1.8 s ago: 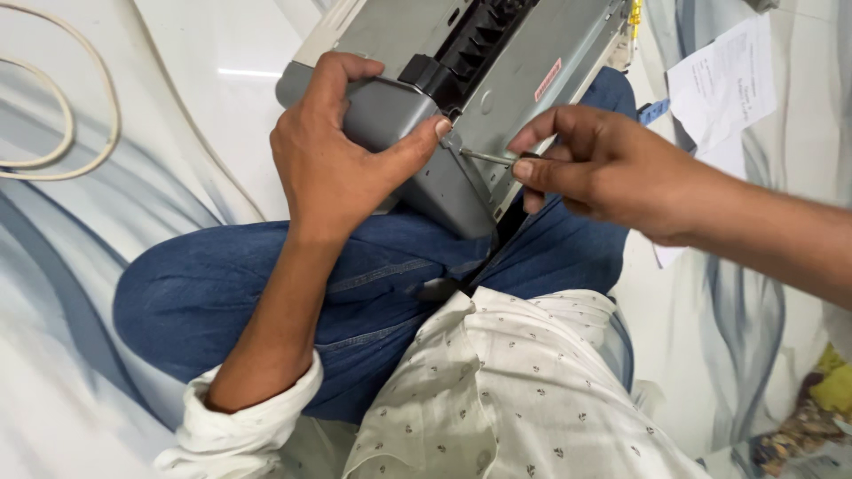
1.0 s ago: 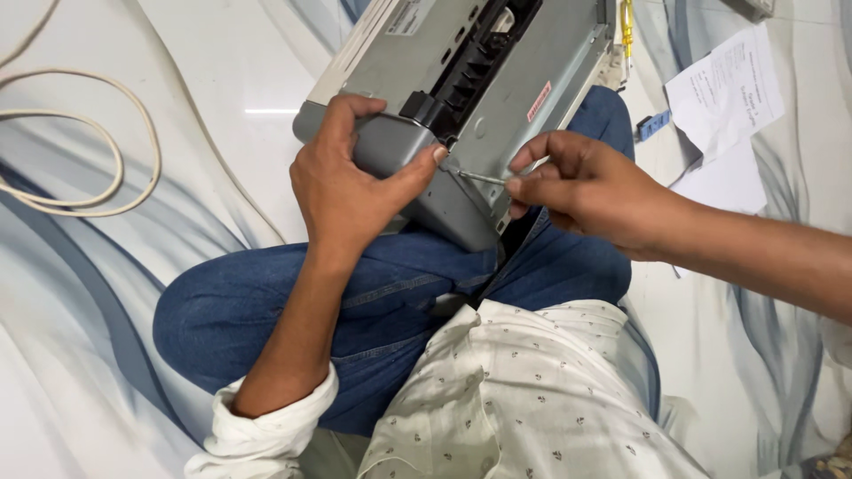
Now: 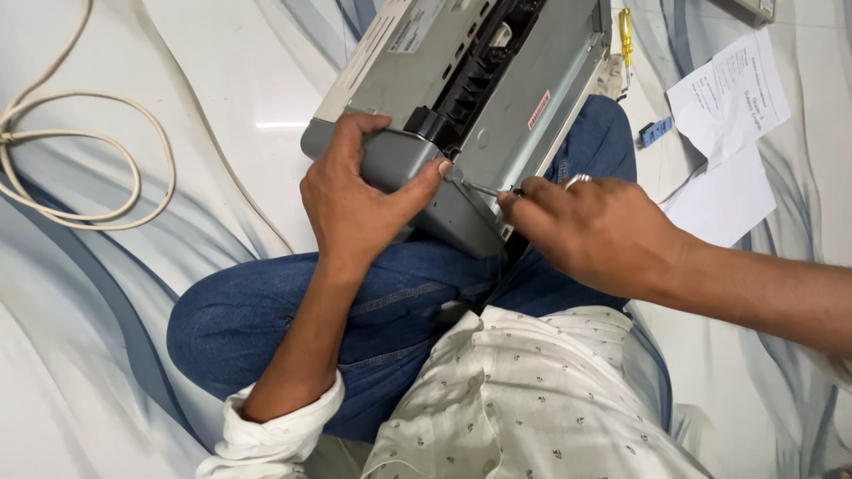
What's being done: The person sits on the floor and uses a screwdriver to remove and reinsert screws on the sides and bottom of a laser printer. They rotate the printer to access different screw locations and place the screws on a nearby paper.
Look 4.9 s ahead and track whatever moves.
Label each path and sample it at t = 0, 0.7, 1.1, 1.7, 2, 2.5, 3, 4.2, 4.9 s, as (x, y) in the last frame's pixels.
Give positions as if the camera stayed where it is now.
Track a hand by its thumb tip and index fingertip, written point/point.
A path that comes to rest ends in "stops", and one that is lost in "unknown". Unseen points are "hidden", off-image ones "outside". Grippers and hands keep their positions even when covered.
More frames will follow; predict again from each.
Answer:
gray laser printer: (463, 110) (466, 106) (463, 110) (482, 88) (447, 95) (404, 107) stops
black-handled screwdriver: (510, 196) (509, 196) (520, 205) (664, 0) (617, 22) (596, 68) (618, 82) (691, 127) (675, 75)
left hand: (442, 164)/(385, 127) (448, 163)/(389, 124) (446, 169)/(387, 129) (380, 145)/(353, 122) (314, 127)/(297, 102) (222, 77)/(208, 78) (192, 91)/(137, 96) (716, 189)/(714, 177) (700, 174)/(688, 174)
right hand: (537, 221)/(525, 197) (537, 226)/(529, 205) (505, 223)/(506, 202) outside (595, 19)/(605, 19) (568, 75)/(574, 69) (599, 72)/(597, 66) (673, 125)/(672, 123) (660, 86)/(663, 77)

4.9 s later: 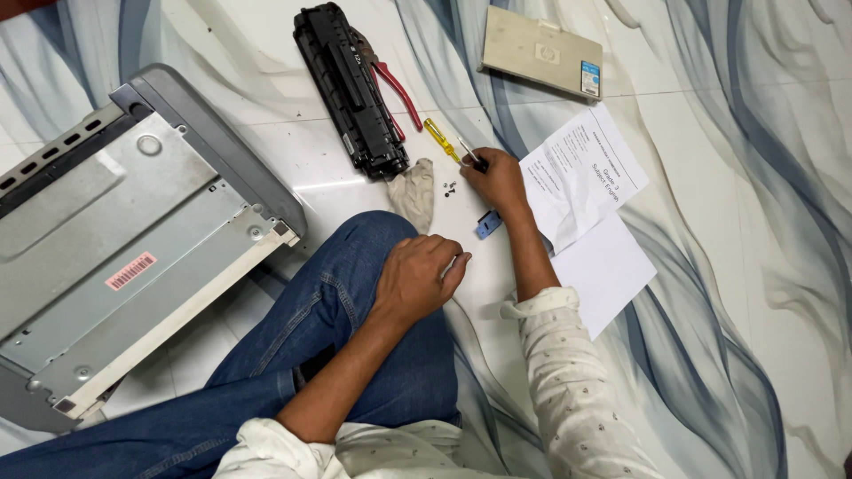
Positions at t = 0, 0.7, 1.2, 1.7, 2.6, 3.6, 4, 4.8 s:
gray laser printer: (113, 246) (113, 246) (113, 246) (113, 246) (114, 246) (98, 242) (96, 249) (114, 251)
black-handled screwdriver: (477, 160) (465, 175) (465, 168) (519, 216) (322, 234) (332, 212) (338, 210) (389, 215)
left hand: (465, 259)/(456, 260) (469, 256)/(457, 258) (467, 255)/(457, 256) (472, 262)/(467, 257) (272, 266)/(236, 217) (273, 258)/(227, 212) (260, 235)/(232, 226) (280, 234)/(244, 236)
right hand: (464, 171)/(469, 162) (455, 183)/(456, 169) (455, 178)/(460, 168) (493, 215)/(494, 211) (297, 224)/(305, 199) (299, 214)/(311, 187) (301, 217)/(313, 194) (359, 217)/(375, 190)

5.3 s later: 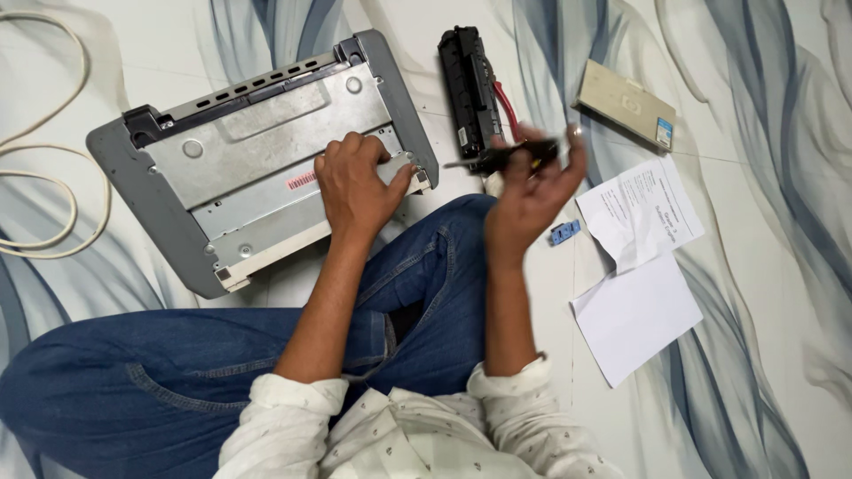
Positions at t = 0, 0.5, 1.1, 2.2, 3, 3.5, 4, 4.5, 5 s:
gray laser printer: (266, 160) (261, 160) (260, 162) (263, 163) (269, 162) (246, 156) (242, 147) stops
black-handled screwdriver: (495, 161) (459, 168) (448, 167) (445, 164) (449, 164) (427, 161) (417, 153) stops
left hand: (410, 170)/(384, 166) (408, 168)/(383, 163) (407, 167)/(382, 163) (404, 170)/(384, 164) (402, 173)/(385, 163) (364, 217)/(350, 159) stops
right hand: (518, 160)/(564, 139) (462, 177)/(493, 158) (450, 175)/(471, 151) (450, 167)/(478, 133) (463, 168)/(486, 129) (433, 165)/(448, 139) (422, 143)/(435, 103) (414, 140)/(434, 91) (418, 145)/(440, 112)

